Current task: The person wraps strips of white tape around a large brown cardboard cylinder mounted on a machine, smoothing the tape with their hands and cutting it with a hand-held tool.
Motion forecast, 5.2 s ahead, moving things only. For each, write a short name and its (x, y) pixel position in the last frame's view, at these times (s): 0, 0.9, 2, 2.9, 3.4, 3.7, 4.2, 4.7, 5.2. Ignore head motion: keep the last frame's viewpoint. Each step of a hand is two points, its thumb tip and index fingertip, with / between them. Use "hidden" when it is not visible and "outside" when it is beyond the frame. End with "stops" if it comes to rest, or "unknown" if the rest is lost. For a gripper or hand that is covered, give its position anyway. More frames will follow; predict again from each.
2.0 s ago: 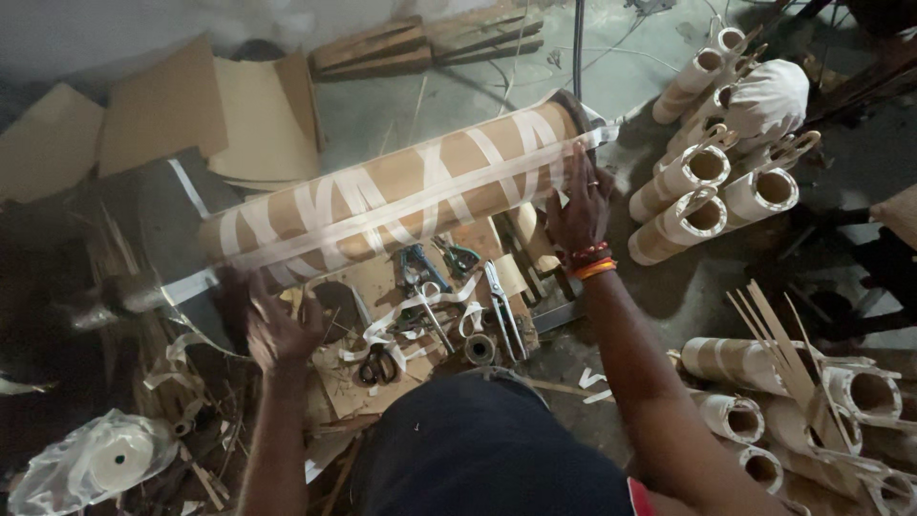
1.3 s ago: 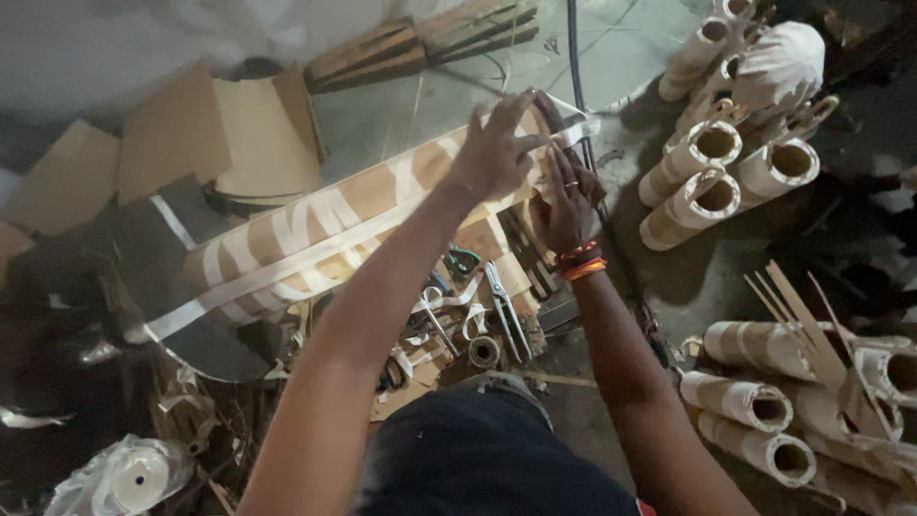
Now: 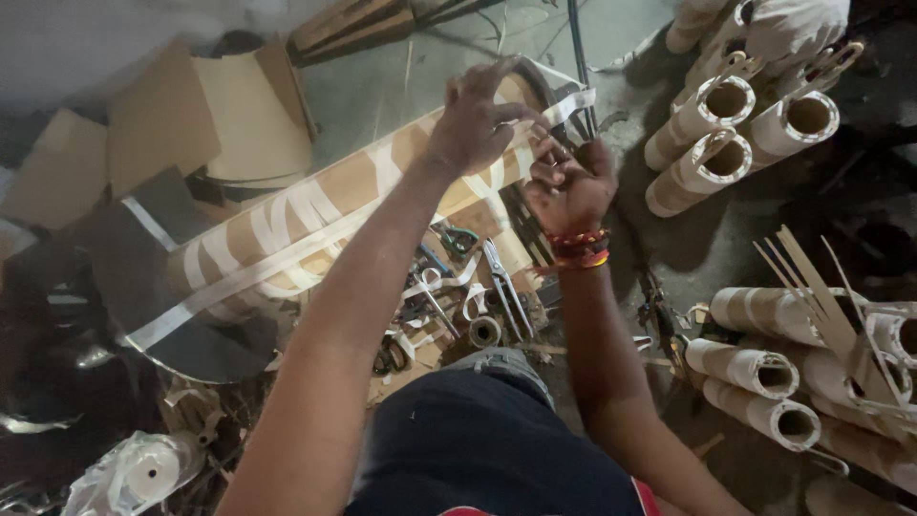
left hand: (505, 134)/(531, 122) (507, 131)/(529, 118) (432, 88)/(417, 35) (318, 283)/(262, 268) (287, 295)/(231, 290) (275, 305)/(218, 302) (327, 294)/(287, 288) (298, 304)/(240, 290) (304, 299)/(249, 289)
right hand: (602, 141)/(549, 141) (513, 195)/(536, 135) (500, 204)/(512, 146) (411, 229)/(417, 211) (468, 202)/(462, 140) (492, 184)/(498, 118) (339, 298)/(301, 255) (351, 280)/(308, 241) (488, 179)/(502, 123)

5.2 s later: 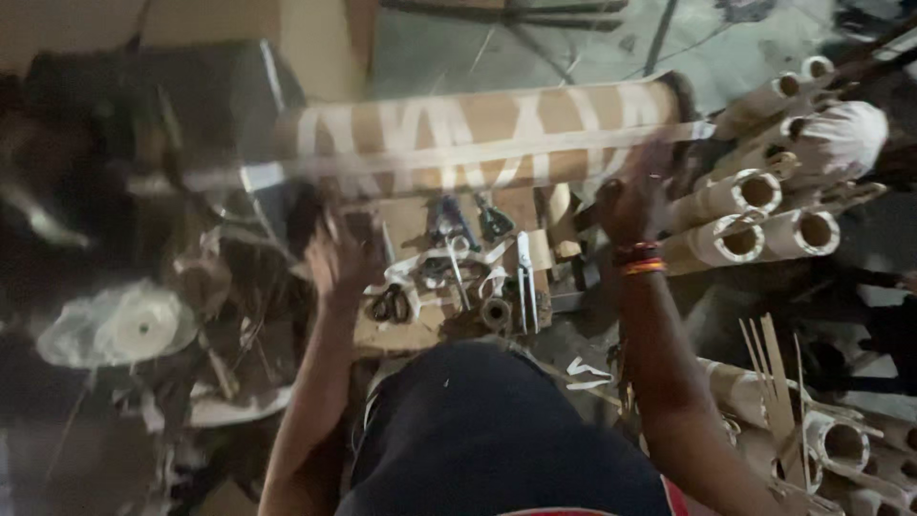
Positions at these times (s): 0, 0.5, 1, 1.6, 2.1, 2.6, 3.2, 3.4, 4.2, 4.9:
large brown cardboard cylinder wrapped in white tape: (481, 140) (481, 140) (426, 117) (429, 118) (421, 108) (415, 116) (410, 117) (413, 115) (411, 114) (410, 124)
left hand: (375, 225)/(327, 193) (307, 243)/(264, 235) (253, 226)/(251, 233) (253, 224)/(254, 228) (254, 219)/(248, 225) (241, 208)/(237, 217) (242, 206)/(240, 212) (243, 206)/(242, 217) (230, 193)/(229, 207) (227, 173)/(225, 196)
right hand: (604, 183)/(644, 139) (594, 144)/(614, 123) (632, 170)/(633, 169) (627, 166)/(634, 174) (636, 147)/(635, 147) (647, 123)/(640, 127) (647, 117)/(640, 128) (646, 115)/(640, 124) (654, 105)/(648, 118) (656, 95)/(652, 115)

